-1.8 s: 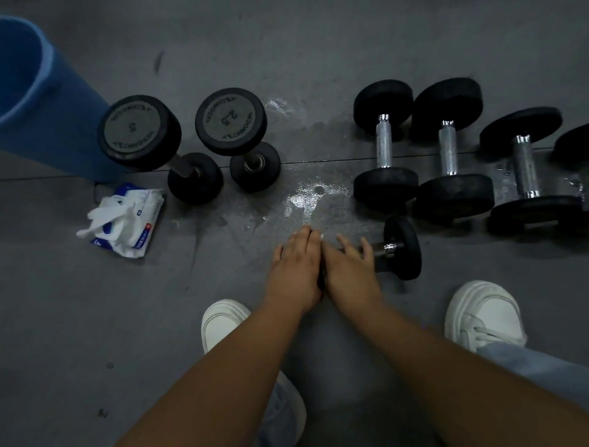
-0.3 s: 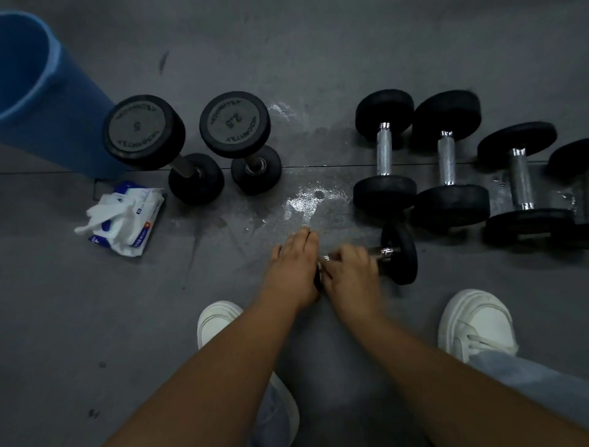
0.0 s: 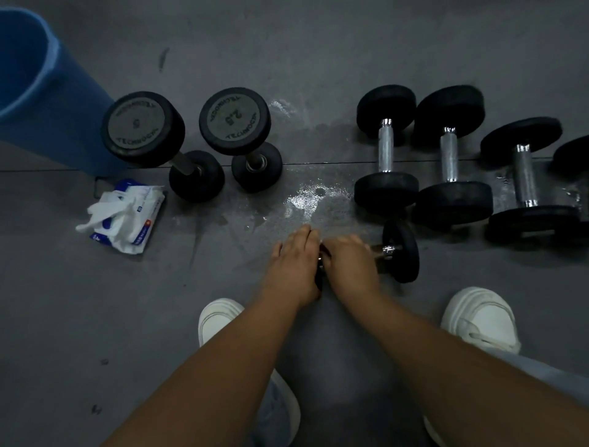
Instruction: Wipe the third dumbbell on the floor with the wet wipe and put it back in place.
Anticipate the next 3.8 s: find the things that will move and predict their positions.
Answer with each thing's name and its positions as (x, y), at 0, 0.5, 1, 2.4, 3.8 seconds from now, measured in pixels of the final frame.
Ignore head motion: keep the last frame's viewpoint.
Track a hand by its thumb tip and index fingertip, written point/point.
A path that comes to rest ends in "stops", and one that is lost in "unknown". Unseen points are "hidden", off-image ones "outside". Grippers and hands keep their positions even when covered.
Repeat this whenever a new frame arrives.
white wet wipe: hidden (325, 300) (327, 282) hidden (322, 242)
right hand: (322, 249)/(323, 254) (328, 289)/(330, 287) (319, 274)/(312, 266) (321, 264)/(316, 246) (320, 258)/(318, 244)

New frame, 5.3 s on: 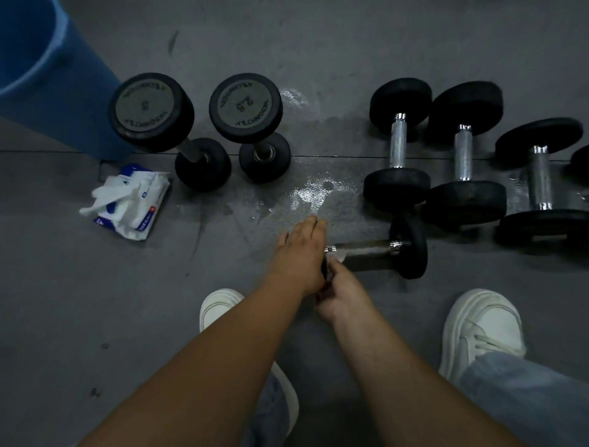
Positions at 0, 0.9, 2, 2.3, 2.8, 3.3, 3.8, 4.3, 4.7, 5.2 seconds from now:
white wet wipe: (336, 259) (330, 240) (329, 253) (330, 244) (330, 252) (331, 268) (330, 257) (329, 248) (329, 242) (335, 269)
left hand: (329, 265)/(322, 214) (325, 274)/(322, 217) (325, 272)/(322, 217) (324, 273)/(322, 217) (323, 277)/(322, 217) (331, 272)/(322, 215) (326, 273)/(322, 217) (325, 271)/(322, 215) (326, 266)/(322, 216) (330, 275)/(321, 215)
right hand: (324, 254)/(308, 254) (333, 271)/(325, 248) (333, 259)/(329, 257) (333, 251)/(332, 235) (331, 253)/(327, 239) (321, 266)/(313, 256) (329, 252)/(321, 261) (328, 244)/(326, 237) (329, 258)/(327, 254) (331, 267)/(324, 264)

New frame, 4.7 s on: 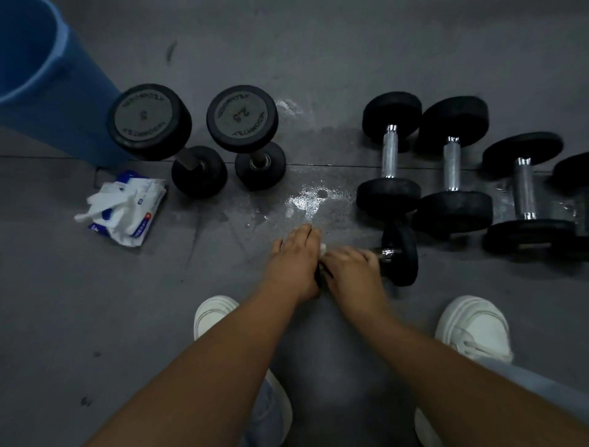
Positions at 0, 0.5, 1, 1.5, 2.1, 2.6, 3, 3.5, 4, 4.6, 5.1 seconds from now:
white wet wipe: (323, 250) (328, 276) (326, 269) (325, 261) (325, 251) (325, 287) (326, 277) (327, 277) (326, 242) (326, 250) (323, 266)
right hand: (323, 265)/(321, 261) (325, 274)/(318, 271) (317, 275)/(320, 261) (324, 262)/(323, 259) (328, 288)/(323, 255) (321, 279)/(320, 276) (316, 270)/(309, 262) (324, 273)/(317, 268) (325, 283)/(322, 257) (322, 249)/(322, 240) (324, 271)/(322, 273)

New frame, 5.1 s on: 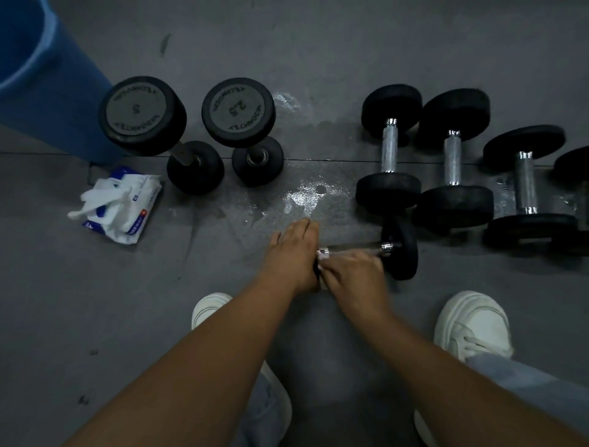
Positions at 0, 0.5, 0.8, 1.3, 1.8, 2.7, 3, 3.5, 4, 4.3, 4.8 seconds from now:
white wet wipe: (322, 262) (324, 267) (325, 265) (325, 250) (369, 249) (383, 233) (384, 238) (380, 264) (379, 263) (373, 264) (376, 260)
left hand: (321, 272)/(315, 216) (322, 273)/(315, 218) (321, 269)/(315, 216) (318, 275)/(314, 218) (316, 280)/(314, 218) (319, 289)/(316, 222) (320, 290)/(315, 222) (318, 282)/(316, 221) (318, 287)/(315, 222) (318, 286)/(316, 219) (319, 280)/(316, 217)
right hand: (323, 267)/(321, 269) (316, 268)/(315, 258) (317, 261)/(306, 255) (325, 265)/(323, 257) (380, 253)/(376, 251) (377, 285)/(387, 234) (376, 277)/(377, 234) (368, 270)/(383, 264) (377, 258)/(378, 250) (370, 263)/(373, 250) (367, 267)/(373, 248)

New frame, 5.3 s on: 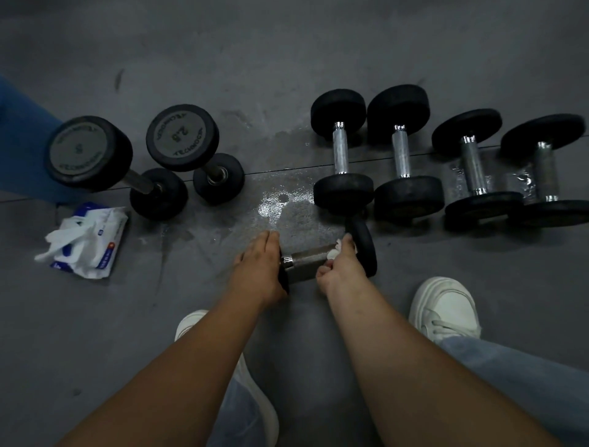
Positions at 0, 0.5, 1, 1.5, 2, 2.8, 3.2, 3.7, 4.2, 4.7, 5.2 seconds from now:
white wet wipe: (335, 251) (337, 258) (345, 257) (343, 253) hidden hidden hidden hidden (333, 231) (314, 241) (310, 245)
right hand: (342, 231)/(333, 242) (341, 244)/(341, 251) (346, 254)/(343, 254) (344, 244)/(339, 249) (338, 255)/(340, 239) (332, 255)/(334, 253) (341, 246)/(342, 241) (336, 246)/(338, 242) (329, 268)/(323, 237) (311, 290)/(310, 249) (328, 255)/(320, 252)

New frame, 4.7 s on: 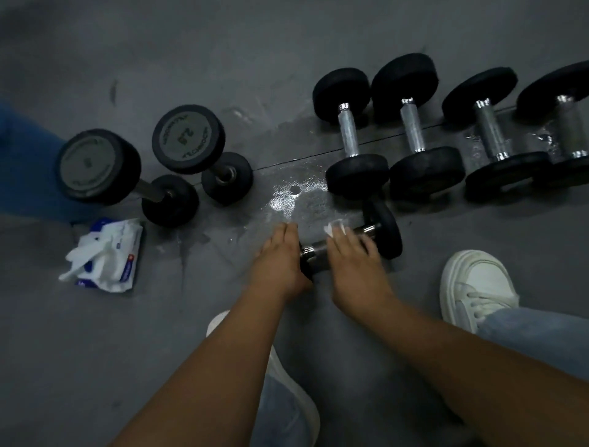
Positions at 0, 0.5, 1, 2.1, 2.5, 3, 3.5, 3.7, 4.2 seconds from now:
small black dumbbell with chrome handle: (339, 241) (344, 242) (349, 246) (352, 258) (355, 261) (348, 238) (345, 243) (346, 244) (348, 252)
white wet wipe: (334, 228) (330, 233) (326, 238) (338, 246) (335, 255) (331, 249) (328, 242) (327, 239) hidden
left hand: (309, 283)/(293, 222) (315, 286)/(299, 228) (316, 284)/(306, 228) (323, 300)/(305, 240) (321, 314)/(305, 254) (322, 281)/(303, 213) (303, 260)/(301, 216) (304, 260)/(301, 215) (320, 294)/(304, 222)
right hand: (337, 278)/(331, 237) (350, 240)/(341, 238) (340, 275)/(328, 241) (352, 268)/(336, 251) (347, 272)/(329, 263) (343, 245)/(337, 245) (334, 264)/(314, 252) (337, 264)/(319, 245) (350, 260)/(343, 254)

